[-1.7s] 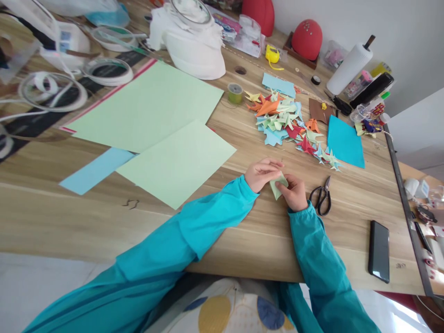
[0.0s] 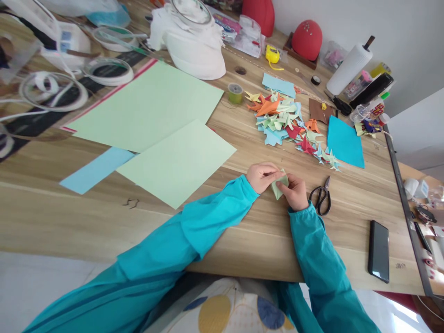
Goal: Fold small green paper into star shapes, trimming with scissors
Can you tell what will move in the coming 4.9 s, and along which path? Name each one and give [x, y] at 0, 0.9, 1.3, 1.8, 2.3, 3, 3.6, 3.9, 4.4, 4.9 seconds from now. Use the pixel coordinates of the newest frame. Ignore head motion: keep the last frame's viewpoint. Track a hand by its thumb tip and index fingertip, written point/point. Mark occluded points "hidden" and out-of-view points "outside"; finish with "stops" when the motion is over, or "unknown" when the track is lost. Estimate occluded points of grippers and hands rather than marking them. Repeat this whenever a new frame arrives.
small folded green paper: [280, 185] [287, 181] [283, 176] [282, 174] [282, 174] [282, 177] [282, 179] [284, 180] stops
left hand: [285, 174]/[284, 177] [286, 179]/[287, 173] [284, 173]/[281, 169] [283, 171]/[280, 168] [283, 172]/[280, 168] [284, 174]/[282, 171] [286, 176]/[283, 172] stops
right hand: [276, 183]/[278, 184] [283, 178]/[282, 179] [297, 173]/[285, 173] [290, 176]/[283, 175] [291, 175]/[283, 176] [284, 177]/[281, 178] [284, 176]/[283, 178] [286, 177]/[287, 180] [286, 177]/[291, 170] [286, 176]/[290, 175]

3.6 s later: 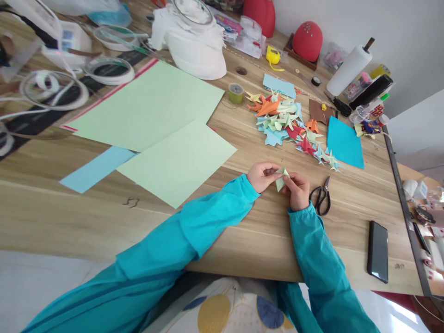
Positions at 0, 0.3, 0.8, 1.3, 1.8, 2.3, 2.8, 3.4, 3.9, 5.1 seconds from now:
left hand: [286, 176]/[283, 172] [286, 177]/[284, 175] [286, 176]/[283, 176] [285, 176]/[283, 174] [277, 176]/[284, 174] [278, 175]/[284, 174] [279, 174]/[282, 174] [280, 169]/[282, 168] [287, 179]/[284, 164] [283, 169]/[281, 175]
right hand: [284, 176]/[282, 178] [285, 177]/[287, 180] [286, 177]/[291, 171] [286, 176]/[290, 175] [280, 179]/[283, 169] [280, 179]/[282, 172] [281, 179]/[283, 173] [282, 178]/[285, 172] [281, 178]/[285, 169] [281, 178]/[282, 175]

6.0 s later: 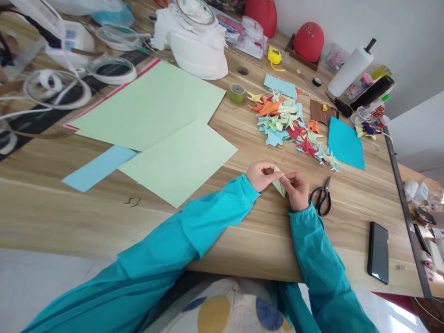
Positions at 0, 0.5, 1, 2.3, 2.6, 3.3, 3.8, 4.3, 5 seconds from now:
small folded green paper: [279, 182] [277, 182] [278, 183] [277, 185] [277, 186] [280, 183] [276, 186] [278, 183] [282, 174]
left hand: [287, 174]/[280, 175] [279, 163]/[277, 176] [287, 177]/[282, 178] [286, 174]/[271, 181] [286, 172]/[272, 181] [287, 173]/[276, 180] [284, 168]/[276, 178] [284, 167]/[281, 174] [286, 175]/[285, 170]
right hand: [282, 178]/[284, 179] [279, 180]/[282, 180] [281, 179]/[283, 181] [281, 179]/[280, 183] [280, 179]/[281, 184] [284, 178]/[283, 180] [274, 185]/[281, 184] [277, 182]/[282, 182] [281, 179]/[286, 170]

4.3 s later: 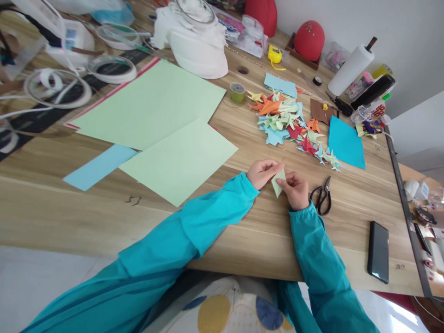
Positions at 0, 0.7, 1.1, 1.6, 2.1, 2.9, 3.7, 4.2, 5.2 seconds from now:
small folded green paper: [278, 182] [283, 173] [281, 176] [281, 173] [282, 174] [282, 175] [282, 178] [283, 180] [280, 175]
left hand: [284, 167]/[281, 174] [286, 175]/[285, 169] [285, 175]/[283, 172] [286, 172]/[282, 170] [286, 173]/[284, 171] [285, 170]/[278, 167] [287, 178]/[279, 165] [286, 173]/[282, 161] [287, 183]/[284, 166]
right hand: [277, 182]/[282, 181] [281, 179]/[286, 169] [277, 182]/[284, 166] [275, 184]/[283, 165] [287, 174]/[286, 179] [289, 174]/[293, 173] [287, 173]/[286, 176] [288, 173]/[288, 179] [274, 186]/[281, 183]

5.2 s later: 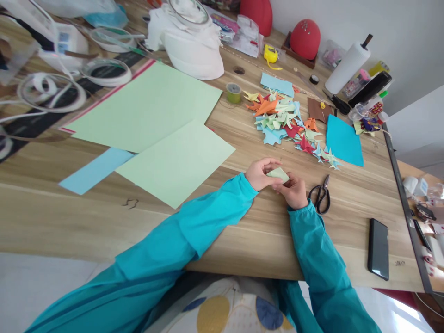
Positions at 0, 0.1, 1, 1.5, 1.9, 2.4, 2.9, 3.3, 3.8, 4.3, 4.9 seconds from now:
left hand: [285, 183]/[281, 165] [285, 184]/[282, 167] [285, 177]/[281, 174] [285, 174]/[280, 171] [285, 177]/[279, 168] [283, 172]/[279, 169] [284, 173]/[281, 167] [284, 171]/[280, 168] [285, 174]/[280, 170] [284, 173]/[279, 171] [285, 173]/[280, 167]
right hand: [272, 185]/[279, 183] [270, 186]/[278, 185] [271, 185]/[273, 188] [269, 188]/[272, 183] [276, 182]/[281, 179] [275, 183]/[282, 182] [276, 182]/[282, 181] stops

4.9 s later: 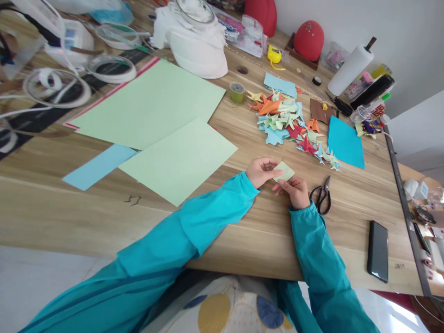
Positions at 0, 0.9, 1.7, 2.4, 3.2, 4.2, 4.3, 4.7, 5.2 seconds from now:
small folded green paper: [284, 172] [277, 179] [283, 166] [279, 166] [278, 183] [281, 178] [282, 177] [281, 178] [279, 183]
left hand: [287, 174]/[281, 167] [286, 173]/[281, 176] [279, 161]/[277, 157] [280, 173]/[277, 158] [280, 176]/[280, 172] [281, 170]/[281, 169] [283, 175]/[281, 169] [281, 181]/[282, 170] [279, 176]/[281, 174]
right hand: [279, 181]/[276, 185] [272, 185]/[272, 196] [289, 174]/[283, 174] [284, 179]/[293, 162] [284, 178]/[283, 175] [282, 181]/[284, 170] [283, 180]/[283, 171] [284, 177]/[284, 173] [283, 177]/[283, 178]

